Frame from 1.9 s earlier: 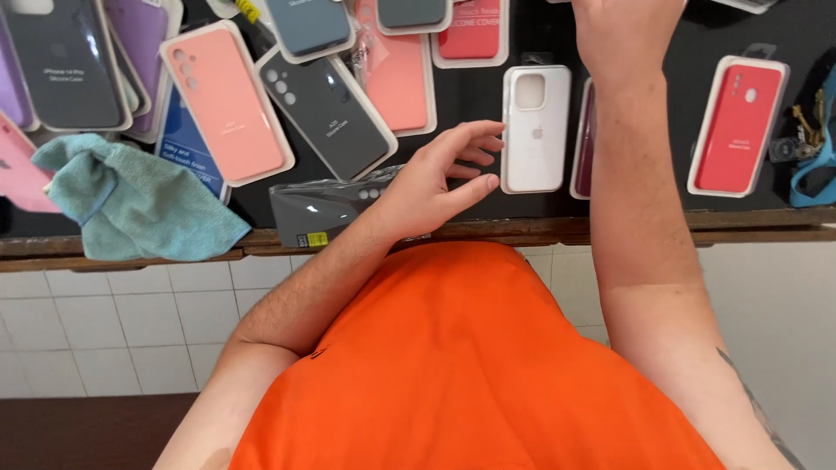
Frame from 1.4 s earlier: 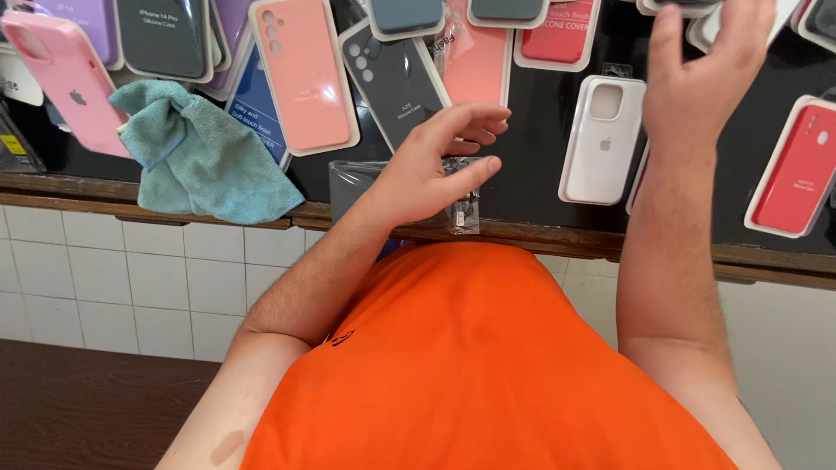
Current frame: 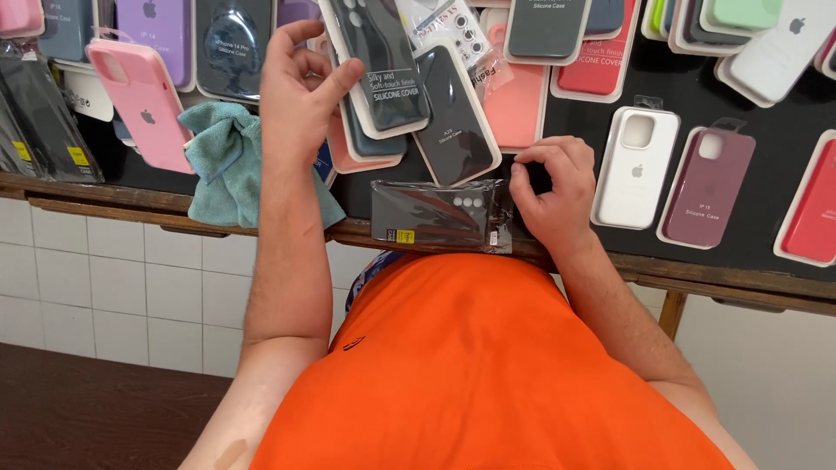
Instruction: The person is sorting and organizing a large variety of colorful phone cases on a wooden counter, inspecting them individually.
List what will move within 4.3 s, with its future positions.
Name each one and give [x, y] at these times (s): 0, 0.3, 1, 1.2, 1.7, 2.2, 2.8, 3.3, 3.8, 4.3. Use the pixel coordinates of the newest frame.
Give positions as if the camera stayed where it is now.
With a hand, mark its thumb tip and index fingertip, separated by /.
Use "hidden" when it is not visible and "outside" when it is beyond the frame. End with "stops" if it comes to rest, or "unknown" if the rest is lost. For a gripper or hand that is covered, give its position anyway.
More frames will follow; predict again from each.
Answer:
teal-blue iPhone 15 Pro case: [370, 124] [357, 119] [361, 120] [398, 135] [458, 145] [624, 164] [707, 186] [721, 178] [782, 161] [757, 161]
dark gray Silky silicone cover: [379, 59] [390, 66] [399, 64] [427, 34] [447, 21] stops
left hand: [356, 62]/[321, 32] [372, 108]/[322, 65] [370, 81]/[346, 42] [406, 106]/[385, 72] [455, 112]/[430, 64] [570, 173]/[584, 99] [577, 210]/[601, 160] [560, 200]/[578, 155] [553, 193]/[568, 151] [553, 196]/[569, 154]
right hand: [522, 162]/[522, 162] [527, 164]/[527, 163] [410, 191]/[398, 148] [412, 182]/[420, 109] [487, 208]/[493, 152] [637, 220]/[647, 183] [753, 232]/[762, 214] [681, 210]/[757, 179] [714, 192]/[819, 165] [688, 195]/[785, 167]

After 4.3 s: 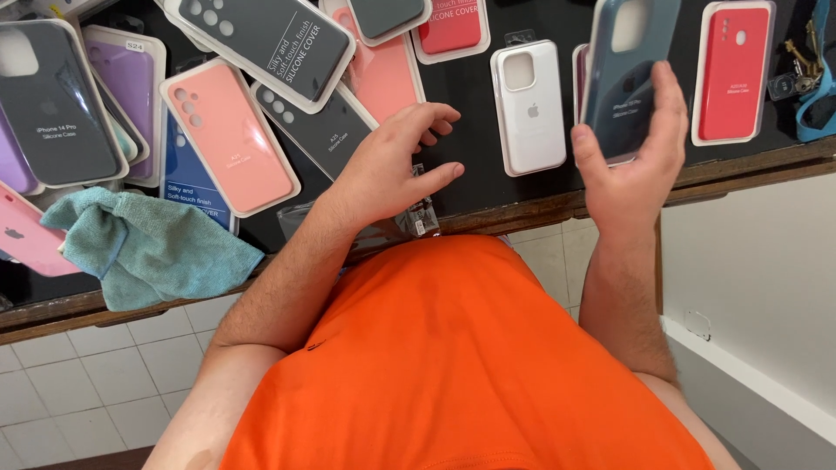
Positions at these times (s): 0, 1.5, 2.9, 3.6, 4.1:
teal-blue iPhone 15 Pro case: [627, 73] [537, 79] stops
dark gray Silky silicone cover: [259, 35] [251, 79] [240, 67] stops
black A25 phone case: [317, 128] [324, 166] stops
dark gray iPhone 13 case: [388, 16] [388, 16] [388, 16] [364, 15] [367, 9]
left hand: [456, 169]/[457, 122] [349, 173]/[310, 129] [325, 127]/[281, 65] [410, 88]/[385, 4] [387, 52]/outside
right hand: [582, 125]/[657, 68] [409, 135]/[413, 106] outside outside outside

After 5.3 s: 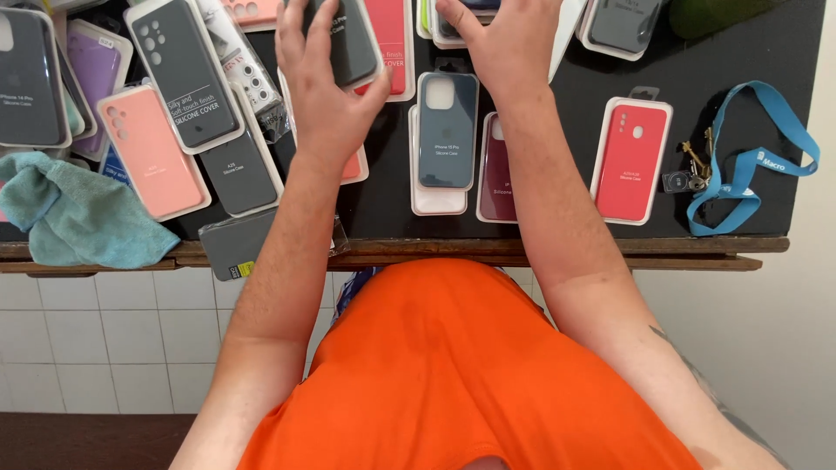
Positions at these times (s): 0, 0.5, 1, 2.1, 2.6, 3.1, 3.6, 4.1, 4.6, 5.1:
dark gray iPhone 13 case: [346, 34] [509, 25] outside outside outside outside outside outside outside hidden
lilac iPhone case: hidden hidden hidden hidden hidden outside [261, 134] [291, 155] [309, 152] [361, 145]
pink packaged iPhone case: hidden hidden hidden hidden hidden outside [271, 133] [557, 74] [462, 48] [462, 48]
left hand: [383, 65]/[337, 4] [528, 59]/outside [459, 53]/outside [245, 189]/[236, 148] [232, 170]/[216, 130] [232, 153]/[191, 83] [307, 147]/[302, 115] [327, 160]/[343, 140] [343, 159]/[353, 125] [363, 150]/[376, 115]

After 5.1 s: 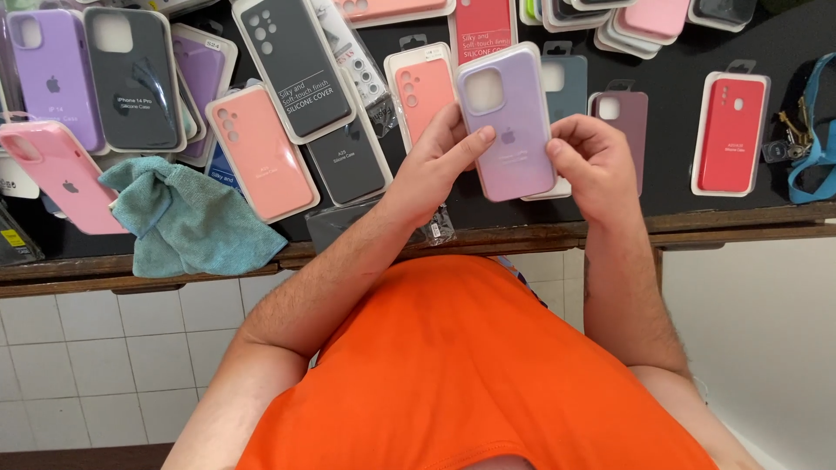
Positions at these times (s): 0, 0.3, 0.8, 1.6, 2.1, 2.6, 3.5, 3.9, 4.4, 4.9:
lilac iPhone case: [507, 124] [602, 82] outside outside stops
navy iPhone 11 case: hidden hidden hidden hidden hidden hidden [510, 132] [581, 152] [553, 112] [571, 99]
orange iPhone case: hidden hidden hidden hidden hidden hidden [497, 218] [591, 232] [697, 138] [704, 133]
left hand: [490, 133]/[492, 100] [469, 141]/[473, 99] [444, 149]/[450, 111] [389, 130]/[392, 94] [300, 178]/[283, 134] [247, 182]/[226, 145] [496, 156]/[488, 115] [574, 156]/[573, 119] [556, 116]/[543, 99] [578, 105]/[561, 86]
right hand: [552, 142]/[545, 140] [646, 107]/[633, 107] outside outside unknown

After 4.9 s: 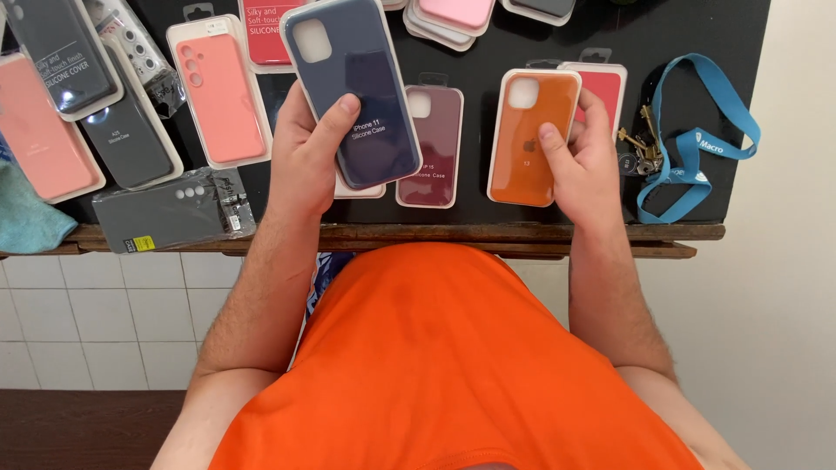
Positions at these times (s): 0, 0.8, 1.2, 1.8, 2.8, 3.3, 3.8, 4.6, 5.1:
navy iPhone 11 case: [351, 91] [366, 119] [358, 118] [380, 121] [497, 79] [539, 84] [481, 139] [457, 142] [457, 142]
orange iPhone case: [533, 137] [556, 15] [560, 10] outside outside stops
left hand: [348, 100]/[347, 75] [367, 124]/[368, 93] [361, 124]/[362, 96] [381, 126]/[383, 98] [455, 124]/[472, 113] [403, 137]/[414, 110] [267, 148]/[278, 116] [19, 176]/[18, 138] [20, 157]/[20, 126]
right hand: [548, 124]/[568, 89] [535, 18]/outside [534, 47]/outside [531, 0]/outside [518, 117]/[520, 92] [566, 107]/[564, 75] [507, 134]/[511, 112] unknown

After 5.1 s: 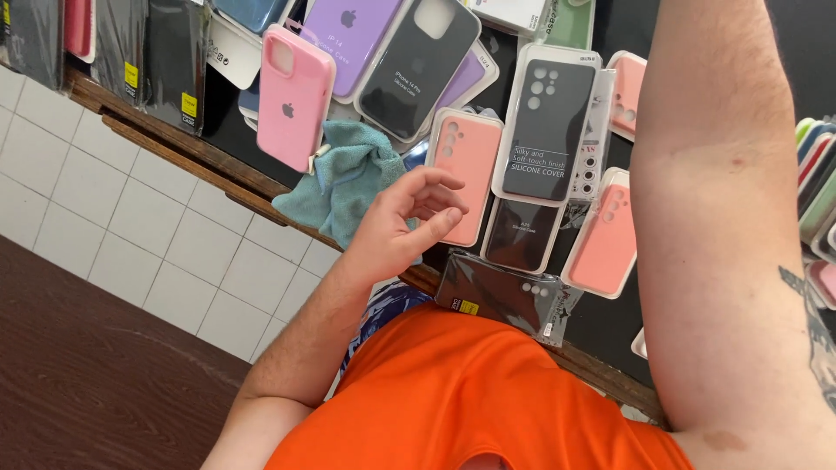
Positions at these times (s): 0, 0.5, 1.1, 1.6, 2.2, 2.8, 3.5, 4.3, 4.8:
light gray iPhone case: hidden [689, 107] [695, 346] hidden hidden outside outside hidden hidden
lavender-blue iPhone 14 case: hidden [636, 73] [620, 292] [667, 329] [700, 323] [717, 315] [777, 409] [721, 360] outside
black iPhone 14 case: hidden [613, 66] [599, 228] [650, 266] [685, 256] [697, 264] [674, 368] [664, 330] [637, 282]
left hand: [460, 217]/[462, 184] [501, 233]/[505, 194] [626, 297]/[618, 271] [679, 334]/[663, 295] [714, 330]/[689, 292] [731, 319]/[709, 308] [658, 380]/[665, 348] [623, 360]/[628, 350] [595, 304]/[605, 284]

